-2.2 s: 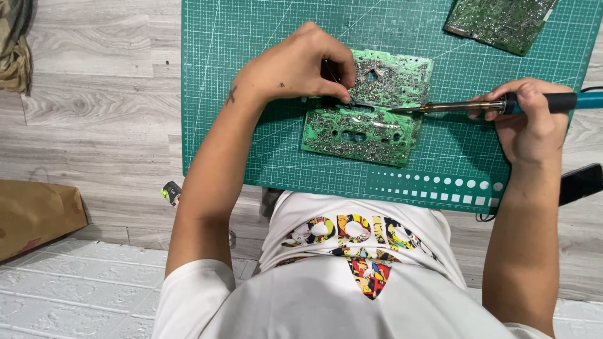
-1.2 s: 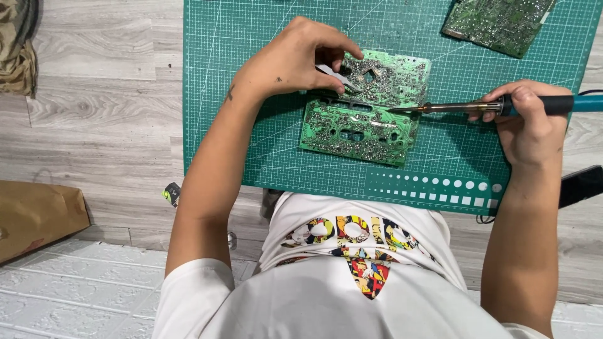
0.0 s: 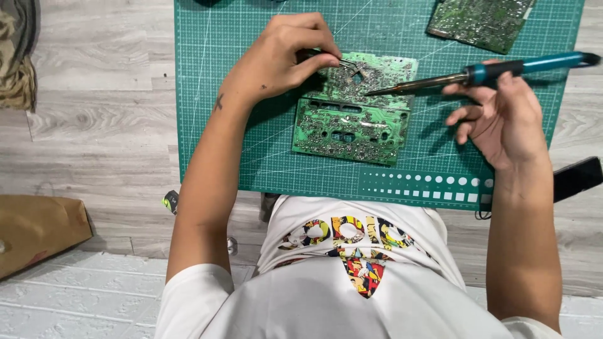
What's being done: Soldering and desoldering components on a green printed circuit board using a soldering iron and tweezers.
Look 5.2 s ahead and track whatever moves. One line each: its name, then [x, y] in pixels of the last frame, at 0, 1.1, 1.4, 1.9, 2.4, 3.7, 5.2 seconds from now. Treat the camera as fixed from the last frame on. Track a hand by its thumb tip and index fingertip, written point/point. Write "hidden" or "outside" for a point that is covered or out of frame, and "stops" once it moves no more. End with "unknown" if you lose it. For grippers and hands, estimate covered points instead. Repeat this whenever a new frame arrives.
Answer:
teal soldering iron: [476, 74] [471, 100] [471, 100] [471, 100] [471, 100] [471, 100] [480, 76]
black curved tweezers: [332, 59] [331, 33] [329, 35] [326, 33] [327, 33] [327, 33] [317, 50]
black smartphone: [577, 179] [566, 181] [571, 172] [561, 77] [564, 76] [562, 82] [578, 86]
left hand: [341, 60]/[337, 59] [337, 30]/[337, 32] [334, 32]/[336, 31] [332, 32]/[334, 32] [333, 33]/[333, 33] [333, 33]/[335, 32] [328, 51]/[326, 51]
right hand: [500, 72]/[480, 77] [566, 171]/[590, 183] [542, 176]/[600, 181] [548, 100]/[563, 84] [539, 98]/[563, 86] [554, 101]/[563, 105] [443, 88]/[439, 78]

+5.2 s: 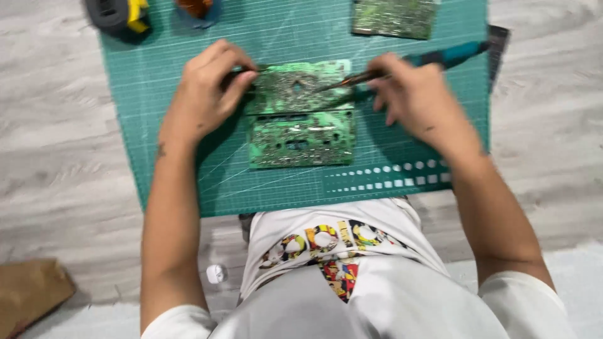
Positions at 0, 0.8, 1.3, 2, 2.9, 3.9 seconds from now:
teal soldering iron: [400, 68] [392, 70] [414, 56] [428, 59] [433, 63] [436, 63]
black curved tweezers: [243, 71] [252, 98] [245, 92] [248, 98] [263, 108] [271, 115]
left hand: [254, 70]/[252, 70] [264, 102]/[259, 97] [266, 100]/[262, 91] [265, 101]/[260, 100] [275, 112]/[268, 108] [282, 118]/[274, 109]
right hand: [374, 83]/[369, 75] [381, 82]/[386, 49] [405, 72]/[409, 39] [409, 49]/[428, 42] [402, 57]/[397, 73] [405, 56]/[403, 67]

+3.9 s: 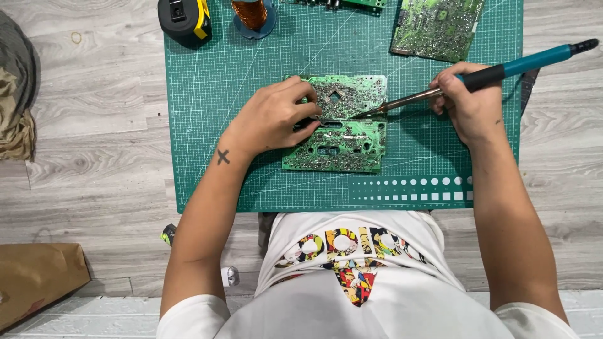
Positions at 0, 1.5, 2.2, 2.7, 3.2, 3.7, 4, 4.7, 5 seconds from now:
teal soldering iron: [469, 82] [466, 80] [460, 84] [452, 88] stops
black curved tweezers: [309, 118] [320, 100] [323, 100] [331, 107] [327, 98] [313, 84] [318, 88] [312, 92] [312, 89]
green slotted circuit board: [334, 123] [334, 123] [342, 124] [334, 108] [333, 100] stops
left hand: [319, 122]/[313, 112] [328, 110]/[336, 95] [326, 110]/[343, 89] [333, 103]/[353, 98] [326, 94]/[344, 85] [323, 88]/[334, 72] [329, 90]/[341, 81] [322, 93]/[327, 88] [321, 89]/[326, 84]
right hand: [440, 74]/[436, 85] [439, 71]/[436, 82] [434, 78]/[429, 88] [422, 91]/[421, 92] [418, 98]/[419, 93] [418, 95]/[418, 92] stops

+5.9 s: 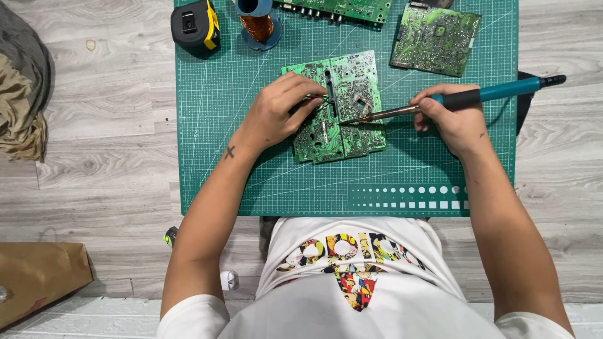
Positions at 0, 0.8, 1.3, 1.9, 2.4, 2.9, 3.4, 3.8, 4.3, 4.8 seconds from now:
teal soldering iron: [449, 101] [450, 100] [449, 99] [437, 90] [416, 99] stops
left hand: [323, 100]/[328, 93] [318, 97]/[324, 93] [323, 94]/[328, 89] [301, 101]/[304, 85] [151, 144]/[161, 133] [181, 190]/[194, 182] [188, 201]/[197, 192] [177, 205]/[185, 195] [135, 187]/[151, 186] [191, 132]/[171, 115]
right hand: [418, 98]/[411, 102] [422, 96]/[415, 98] [418, 96]/[412, 98] [439, 91]/[436, 94] [531, 147]/[540, 125] [463, 208]/[458, 201] [435, 207]/[431, 205] [429, 210]/[421, 211] [546, 179]/[566, 178] [495, 133]/[525, 106]

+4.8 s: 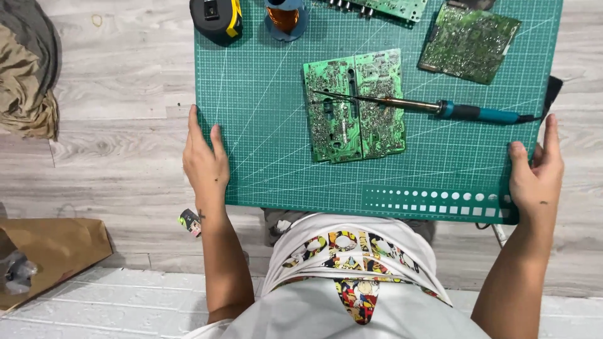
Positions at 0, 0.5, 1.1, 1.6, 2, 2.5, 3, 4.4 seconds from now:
teal soldering iron: [445, 109] [445, 109] [450, 103] [483, 92] [492, 93] [470, 97] [469, 100] [462, 105]
left hand: [213, 126]/[192, 108] [216, 122]/[195, 102] [346, 87]/[338, 86] [347, 86]/[343, 87] [337, 98]/[320, 93] [336, 92]/[336, 91] [332, 103]/[329, 103] [340, 96]/[338, 93]
right hand: [519, 144]/[554, 118] [513, 139]/[557, 108] [444, 111]/[449, 95] [499, 77]/[510, 76] [502, 72]/[490, 69] [466, 89]/[452, 89] [447, 95]/[445, 95] [442, 101]/[436, 100]

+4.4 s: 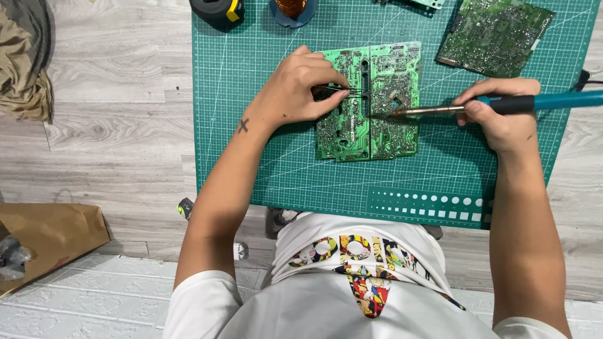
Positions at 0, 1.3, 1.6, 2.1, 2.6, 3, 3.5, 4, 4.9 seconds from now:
teal soldering iron: [485, 106] [480, 105] [479, 106] [482, 104] [486, 104] [495, 104] [494, 105] [494, 110] [487, 140]
left hand: [347, 93]/[345, 89] [347, 95]/[345, 91] [347, 94]/[345, 90] [348, 94]/[350, 85] [347, 93]/[349, 83] [342, 84]/[344, 80] [339, 92]/[341, 90] [333, 108]/[340, 103] [336, 105]/[343, 99]
right hand: [463, 101]/[455, 100] [463, 101]/[452, 98] [460, 105]/[450, 98] [461, 102]/[452, 97] [465, 99]/[456, 98] [462, 98]/[454, 102] [469, 99]/[457, 105] [467, 106]/[453, 108] [462, 129]/[451, 135]

